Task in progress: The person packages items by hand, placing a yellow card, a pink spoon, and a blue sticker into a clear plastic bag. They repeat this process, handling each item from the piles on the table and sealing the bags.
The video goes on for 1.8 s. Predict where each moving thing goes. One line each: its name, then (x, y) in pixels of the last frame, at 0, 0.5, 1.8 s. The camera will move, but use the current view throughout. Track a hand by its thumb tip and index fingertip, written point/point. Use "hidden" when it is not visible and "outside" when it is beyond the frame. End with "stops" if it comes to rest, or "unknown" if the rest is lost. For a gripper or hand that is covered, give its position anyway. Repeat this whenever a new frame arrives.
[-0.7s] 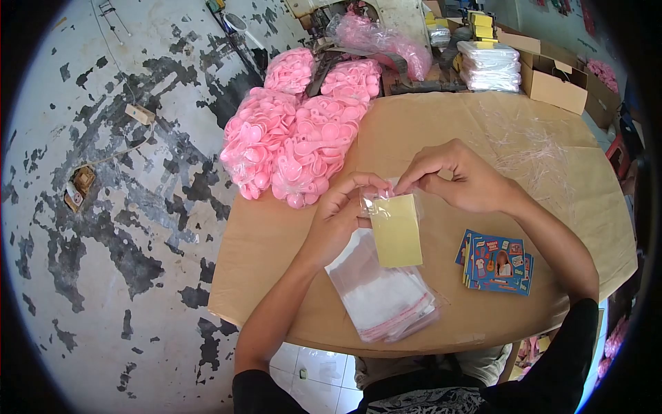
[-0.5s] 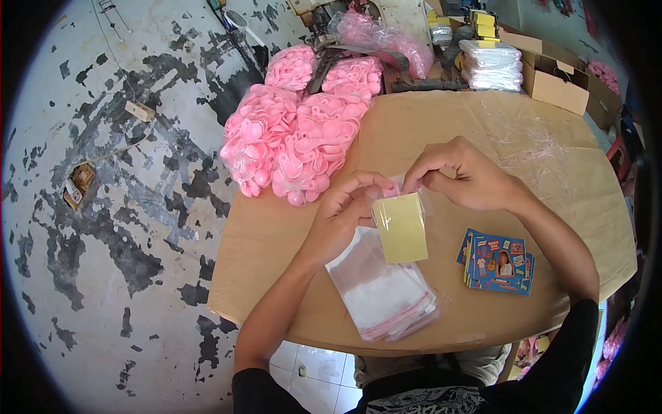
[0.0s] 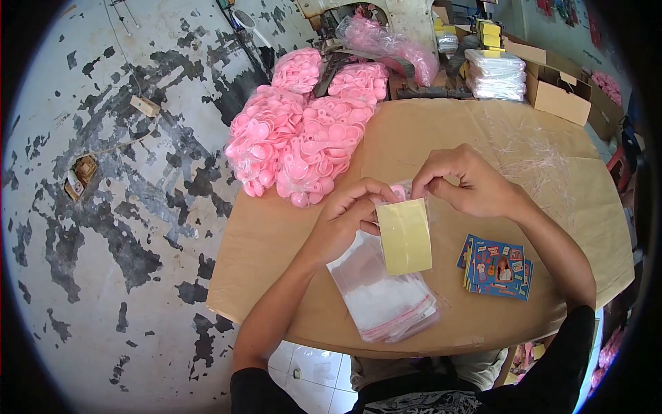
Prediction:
clear plastic bag with yellow card: (404, 235) (412, 248) (417, 247)
left hand: (376, 198)/(392, 200) (398, 211)/(398, 216) (402, 241)/(400, 227)
right hand: (438, 188)/(421, 195) (429, 202)/(419, 207) (396, 185)/(397, 155)

